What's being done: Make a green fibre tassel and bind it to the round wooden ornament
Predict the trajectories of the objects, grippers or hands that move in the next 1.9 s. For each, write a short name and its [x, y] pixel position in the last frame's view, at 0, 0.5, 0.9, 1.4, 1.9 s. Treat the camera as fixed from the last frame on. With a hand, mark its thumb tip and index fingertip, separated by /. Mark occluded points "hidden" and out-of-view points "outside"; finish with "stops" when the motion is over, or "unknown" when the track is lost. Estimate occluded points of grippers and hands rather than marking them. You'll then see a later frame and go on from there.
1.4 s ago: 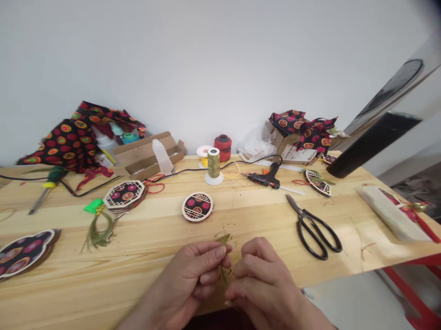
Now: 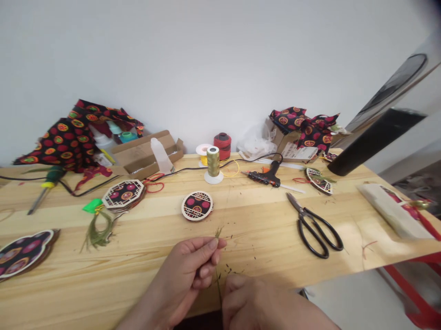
green fibre bundle: [218, 277] [220, 267] [220, 269] [216, 271] [215, 271]
black-handled scissors: [313, 223] [307, 221] [306, 222] [259, 265] [249, 264]
left hand: [222, 244]/[224, 249] [215, 236]/[218, 241] [215, 235]/[218, 240] [211, 234]/[213, 238] [218, 240]/[222, 242]
right hand: outside [308, 230]/[307, 229] [320, 236]/[311, 219] [261, 294]/[262, 287] [244, 292]/[253, 286]

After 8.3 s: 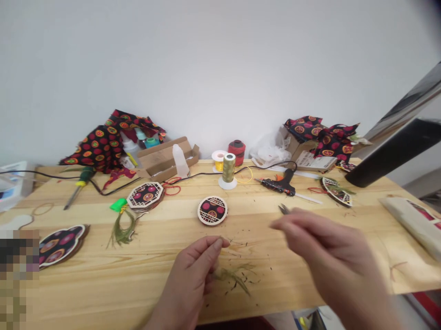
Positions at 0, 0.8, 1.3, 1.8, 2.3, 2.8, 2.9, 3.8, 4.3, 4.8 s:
green fibre bundle: [226, 273] [227, 273] [224, 265] [226, 278] [232, 278] [233, 277] [233, 277] [226, 257] [217, 271] [229, 258]
left hand: [223, 239]/[227, 245] [219, 241]/[229, 252] [195, 231]/[224, 231] [201, 237]/[224, 228] [221, 245]/[229, 238] [229, 251]/[231, 264] [230, 252]/[230, 265] [214, 239]/[216, 247] [217, 233]/[219, 239] [234, 239]/[239, 243]
right hand: [270, 235]/[261, 230] [225, 237]/[233, 247] [226, 255]/[221, 252] [217, 263]/[215, 258] [225, 250]/[228, 255] [231, 248]/[231, 255] [230, 248]/[231, 254] [250, 235]/[246, 241] [246, 241]/[246, 246] [243, 233]/[242, 242]

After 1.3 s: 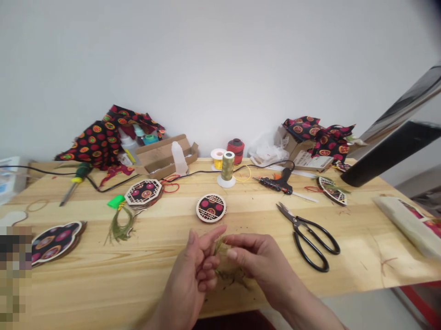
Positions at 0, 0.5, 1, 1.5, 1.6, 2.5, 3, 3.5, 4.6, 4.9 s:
green fibre bundle: [223, 261] [224, 274] [230, 274] [231, 273] [231, 273] [225, 254] [216, 267] [228, 254] [223, 258] [221, 258]
left hand: [194, 228]/[223, 228] [200, 234]/[222, 226] [220, 242]/[228, 236] [228, 248]/[229, 260] [229, 248]/[229, 262] [213, 236]/[215, 243] [217, 230]/[218, 235] [233, 236]/[238, 240] [227, 238]/[229, 253] [224, 235]/[230, 244]
right hand: [225, 251]/[220, 249] [216, 259]/[214, 254] [224, 247]/[227, 252] [229, 245]/[229, 252] [229, 245]/[230, 251] [248, 232]/[244, 239] [244, 238]/[244, 244] [241, 230]/[240, 239] [239, 235]/[239, 243] [235, 234]/[236, 242]

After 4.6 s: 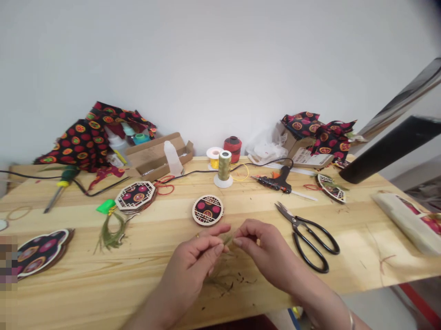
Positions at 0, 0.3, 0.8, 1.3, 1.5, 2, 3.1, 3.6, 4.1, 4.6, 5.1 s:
green fibre bundle: [220, 266] [218, 266] [216, 265] [216, 265] [216, 264] [209, 248] [204, 242] [203, 251] [192, 246] [208, 253] [224, 255]
black-handled scissors: [307, 234] [307, 234] [307, 234] [307, 234] [307, 234] [307, 234] [307, 234] [307, 234] [307, 234] [312, 222] [320, 223]
left hand: [224, 244]/[226, 260] [221, 241]/[227, 250] [216, 238]/[222, 244] [219, 235]/[223, 240] [221, 233]/[226, 235] [217, 219]/[222, 219] [208, 223]/[209, 223] [205, 235]/[208, 243] [188, 232]/[190, 228] [206, 234]/[211, 233] [225, 250]/[236, 239]
right hand: [237, 239]/[237, 249] [232, 241]/[234, 249] [231, 234]/[230, 233] [224, 238]/[223, 244] [224, 230]/[223, 238] [229, 205]/[224, 200] [218, 135]/[223, 128] [318, 2]/[303, 5] [324, 254]/[322, 259] [317, 227]/[313, 223] [222, 254]/[221, 245]

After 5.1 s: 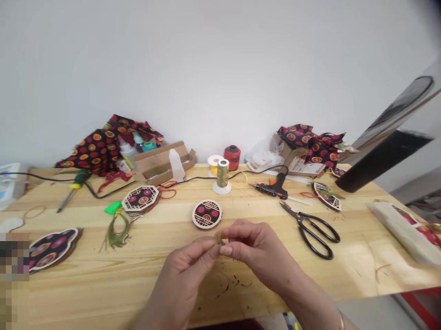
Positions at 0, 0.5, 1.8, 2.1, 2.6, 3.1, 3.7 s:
green fibre bundle: [219, 252] [222, 259] [207, 235] [207, 234] [208, 235] [226, 263] [228, 269]
left hand: [220, 248]/[231, 239] [223, 249]/[232, 241] [206, 227]/[207, 215] [192, 219]/[190, 209] [181, 227]/[180, 216] [168, 224]/[176, 205] [227, 266]/[232, 280]
right hand: [217, 249]/[217, 243] [217, 244]/[224, 249] [212, 238]/[214, 252] [221, 239]/[222, 253] [235, 237]/[237, 249] [232, 262]/[238, 280] [233, 262]/[234, 277]

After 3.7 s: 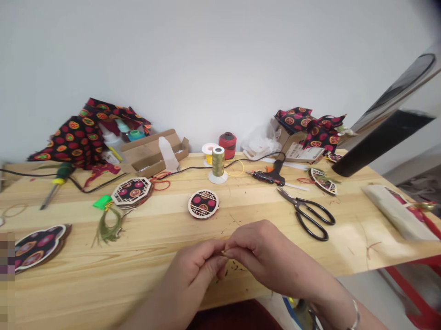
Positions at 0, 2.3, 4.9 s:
green fibre bundle: [226, 257] [211, 268] [211, 271]
black-handled scissors: [306, 212] [302, 209] [259, 261]
left hand: [225, 255]/[231, 268] [221, 234]/[223, 246] [220, 239]/[222, 255]
right hand: [231, 251]/[233, 264] [294, 209]/[291, 194] [259, 268]/[255, 284]

